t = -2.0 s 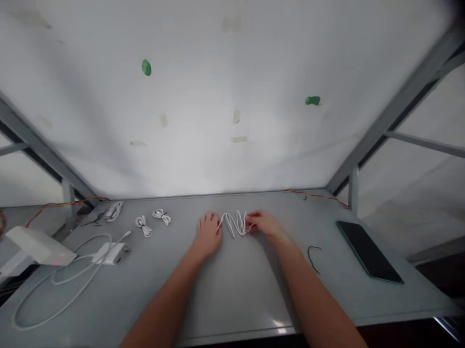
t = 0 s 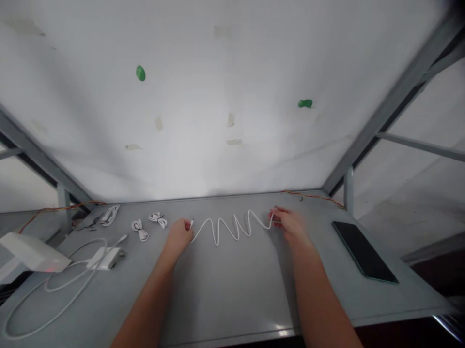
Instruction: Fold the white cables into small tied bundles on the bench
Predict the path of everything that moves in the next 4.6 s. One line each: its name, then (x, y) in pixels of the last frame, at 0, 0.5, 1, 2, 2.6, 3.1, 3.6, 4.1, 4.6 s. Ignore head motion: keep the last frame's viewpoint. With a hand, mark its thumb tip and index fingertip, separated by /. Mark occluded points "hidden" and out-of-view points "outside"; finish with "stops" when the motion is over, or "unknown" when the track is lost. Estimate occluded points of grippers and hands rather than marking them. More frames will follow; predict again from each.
white cable: (232, 227) (233, 215) (225, 213) (216, 217) (228, 235) (227, 231) (232, 229) (218, 219) (213, 217)
black twist tie: (305, 257) (305, 257) (305, 257) (305, 257) (305, 257) (305, 257) (305, 257) (262, 232) (230, 215)
left hand: (188, 231)/(191, 227) (157, 209)/(157, 206) (188, 210)/(183, 212) (220, 226)/(217, 229) (220, 230)/(223, 231) (225, 223)/(229, 223) (225, 223)/(230, 227) (213, 216)/(217, 222) (208, 216)/(212, 221)
right hand: (271, 207)/(275, 209) (322, 204)/(322, 210) (262, 205)/(263, 207) (228, 226)/(227, 224) (229, 237)/(232, 225) (231, 210)/(226, 223) unknown

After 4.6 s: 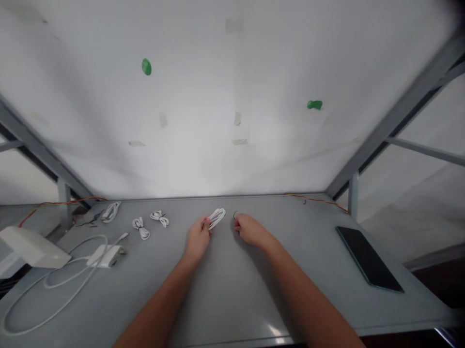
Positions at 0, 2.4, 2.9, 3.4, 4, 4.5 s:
white cable: (216, 217) (219, 223) (217, 220) (218, 224) (221, 228) (224, 222)
black twist tie: (235, 217) hidden (210, 218) hidden hidden hidden
left hand: (211, 216)/(215, 221) (214, 221)/(219, 220) (214, 217)/(216, 223) (214, 226)/(222, 229) (218, 231)/(223, 230) (218, 230)/(224, 226)
right hand: (240, 231)/(239, 232) (227, 229)/(222, 233) (223, 230)/(221, 231) (226, 231)/(215, 232) (225, 224)/(219, 229) (224, 225)/(223, 229)

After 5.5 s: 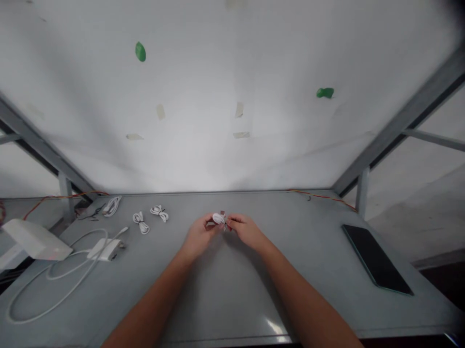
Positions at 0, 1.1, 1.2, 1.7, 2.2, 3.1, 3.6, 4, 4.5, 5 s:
white cable: (220, 220) (219, 215) (219, 215) (219, 215) (219, 215) (219, 215) (222, 214) (227, 222) (232, 216) (225, 222)
black twist tie: (225, 222) (219, 213) (219, 213) (219, 213) (219, 213) (219, 213) (225, 213) (228, 213) (233, 215) (226, 214)
left hand: (225, 224)/(227, 220) (209, 220)/(208, 209) (209, 220)/(208, 208) (209, 220)/(209, 208) (209, 220)/(208, 208) (209, 220)/(208, 208) (218, 231)/(233, 228) (224, 240)/(232, 241) (228, 230)/(224, 227) (229, 227)/(226, 215)
right hand: (225, 222)/(231, 229) (232, 217)/(233, 205) stops

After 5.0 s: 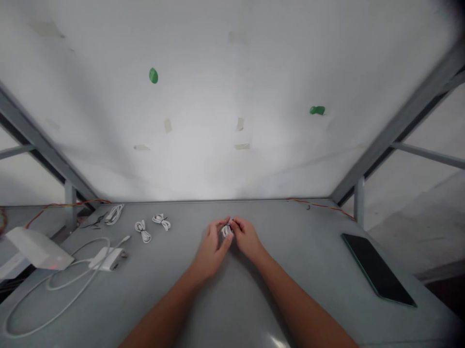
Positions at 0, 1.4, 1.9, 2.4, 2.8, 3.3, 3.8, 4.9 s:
white cable: (227, 230) (226, 231) (270, 212) (275, 215) stops
white cable: (161, 221) (161, 221) (161, 218) (219, 221) (217, 231) (219, 230) (202, 229) (261, 211)
black twist tie: (229, 222) (255, 248) stops
black twist tie: (161, 220) (161, 220) (188, 221) (219, 222) (224, 231) (235, 237) (247, 244) (291, 247)
left hand: (231, 235)/(227, 224) (227, 228)/(229, 229) (168, 223)/(160, 220) (217, 230)/(219, 222) (224, 228)/(217, 224) (228, 231)/(226, 225) (209, 219)/(209, 224) (156, 231)/(150, 235)
right hand: (228, 221)/(232, 232) (241, 216)/(237, 215) (277, 212)/(275, 212) (225, 226)/(223, 222) (229, 227)/(228, 231) (223, 229)/(226, 234) (247, 242)/(254, 245) (261, 214)/(259, 210)

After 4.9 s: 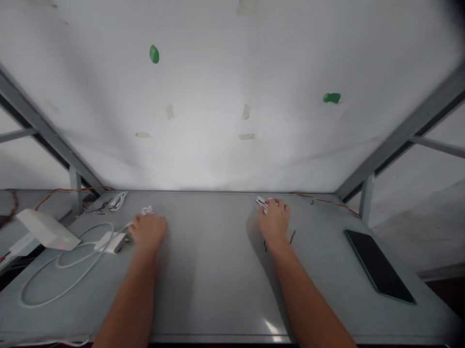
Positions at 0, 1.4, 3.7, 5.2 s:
white cable: (146, 212) (225, 220) hidden (225, 226)
black twist tie: hidden (226, 220) hidden (289, 232)
left hand: (158, 219)/(153, 222) (225, 220)/(220, 228) unknown
right hand: (263, 207)/(262, 203) (228, 222)/(228, 229) (273, 228)/(268, 214) (228, 223)/(227, 221)

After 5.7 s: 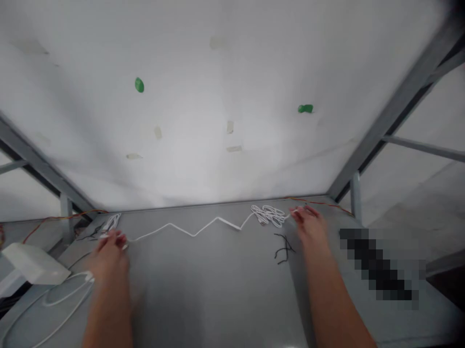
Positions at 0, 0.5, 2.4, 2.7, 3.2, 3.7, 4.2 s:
white cable: (207, 226) (215, 234) (209, 229) (220, 226) (216, 226) (220, 238) (223, 239)
right hand: (295, 206)/(305, 208) (312, 201)/(318, 204) (281, 202)/(285, 208) (233, 231)/(232, 229) (229, 233)/(229, 231) (244, 240)/(248, 236) (226, 237)/(223, 233)

